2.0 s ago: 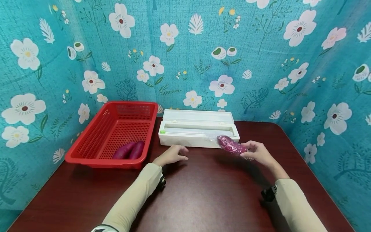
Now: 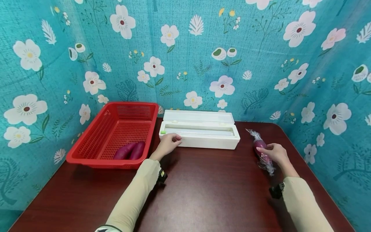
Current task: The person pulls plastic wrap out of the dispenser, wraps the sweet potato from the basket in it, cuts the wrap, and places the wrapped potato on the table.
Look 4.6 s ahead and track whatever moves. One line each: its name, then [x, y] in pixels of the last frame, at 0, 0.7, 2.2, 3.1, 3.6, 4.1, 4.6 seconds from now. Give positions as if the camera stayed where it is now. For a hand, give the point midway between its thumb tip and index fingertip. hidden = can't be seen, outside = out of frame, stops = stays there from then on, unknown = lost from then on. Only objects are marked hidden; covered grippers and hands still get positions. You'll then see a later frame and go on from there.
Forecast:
left hand: [185, 141] [181, 134] [172, 133] [171, 132] [172, 127] stops
right hand: [267, 149] [250, 137] [232, 135] [234, 134] [234, 131] [233, 129] [233, 128]

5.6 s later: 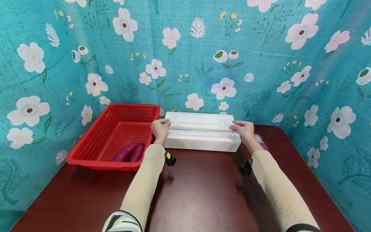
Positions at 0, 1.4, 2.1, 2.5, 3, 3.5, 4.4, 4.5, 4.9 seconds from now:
clear plastic wrap sheet: [201, 130] [203, 119] [204, 116] [204, 113] [206, 109] [207, 106] [209, 112] [209, 115] [211, 126]
left hand: [172, 120] [172, 101] [175, 95] [174, 91] [174, 84] [174, 78] [171, 89] [171, 92] [170, 109]
right hand: [235, 124] [242, 106] [246, 99] [249, 95] [253, 87] [258, 82] [270, 92] [272, 95] [275, 117]

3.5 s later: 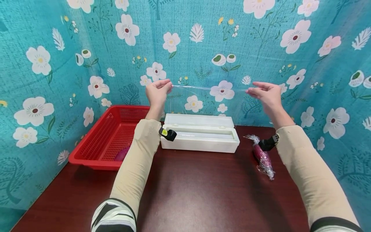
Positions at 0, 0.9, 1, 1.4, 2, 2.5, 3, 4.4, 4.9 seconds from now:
clear plastic wrap sheet: [206, 106] [208, 112] [208, 114] [209, 125] [209, 145] [206, 167] [203, 176] stops
left hand: [174, 80] [172, 90] [172, 93] [170, 109] [167, 146] [169, 174] [172, 194] [172, 201] [172, 200]
right hand: [254, 84] [265, 93] [266, 96] [270, 116] [265, 155] [255, 175] [244, 193] [234, 201] [233, 201]

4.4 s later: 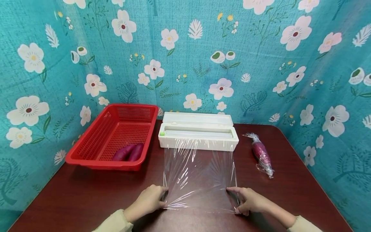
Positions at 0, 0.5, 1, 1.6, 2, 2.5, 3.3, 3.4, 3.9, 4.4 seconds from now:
left hand: [171, 201] [170, 200] [170, 198] [166, 201] [166, 190] [157, 164] [135, 146] [135, 145] [130, 145] [129, 147]

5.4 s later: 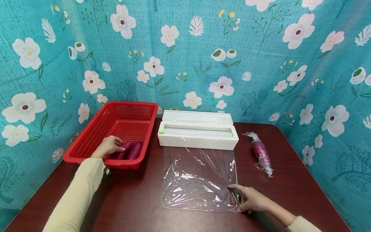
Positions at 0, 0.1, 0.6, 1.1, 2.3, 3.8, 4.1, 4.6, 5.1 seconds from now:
purple sweet potato: [123, 150] [123, 149] [124, 140] [133, 134] [164, 140] [201, 185] stops
left hand: [127, 147] [126, 145] [126, 134] [133, 127] [167, 136] [207, 182] [207, 180] [186, 191] [164, 211]

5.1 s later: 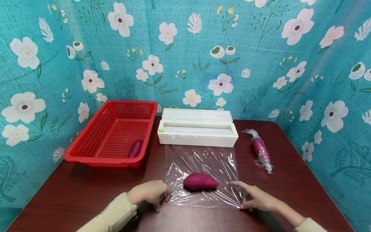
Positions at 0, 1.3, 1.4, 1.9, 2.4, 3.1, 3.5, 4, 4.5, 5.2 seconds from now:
purple sweet potato: [201, 182] [201, 182] [201, 182] [201, 182] [201, 182] [201, 182] [201, 182] [201, 182] [200, 177] [200, 168]
clear plastic wrap sheet: [201, 171] [201, 167] [201, 167] [200, 165] [200, 166] [200, 163] [200, 163] [200, 163] [199, 162] [199, 155]
left hand: [164, 208] [170, 195] [171, 194] [170, 188] [171, 187] [170, 181] [170, 174] [171, 175] [177, 186] [178, 171]
right hand: [238, 196] [245, 198] [244, 198] [244, 196] [244, 196] [244, 183] [240, 180] [236, 179] [232, 186] [231, 174]

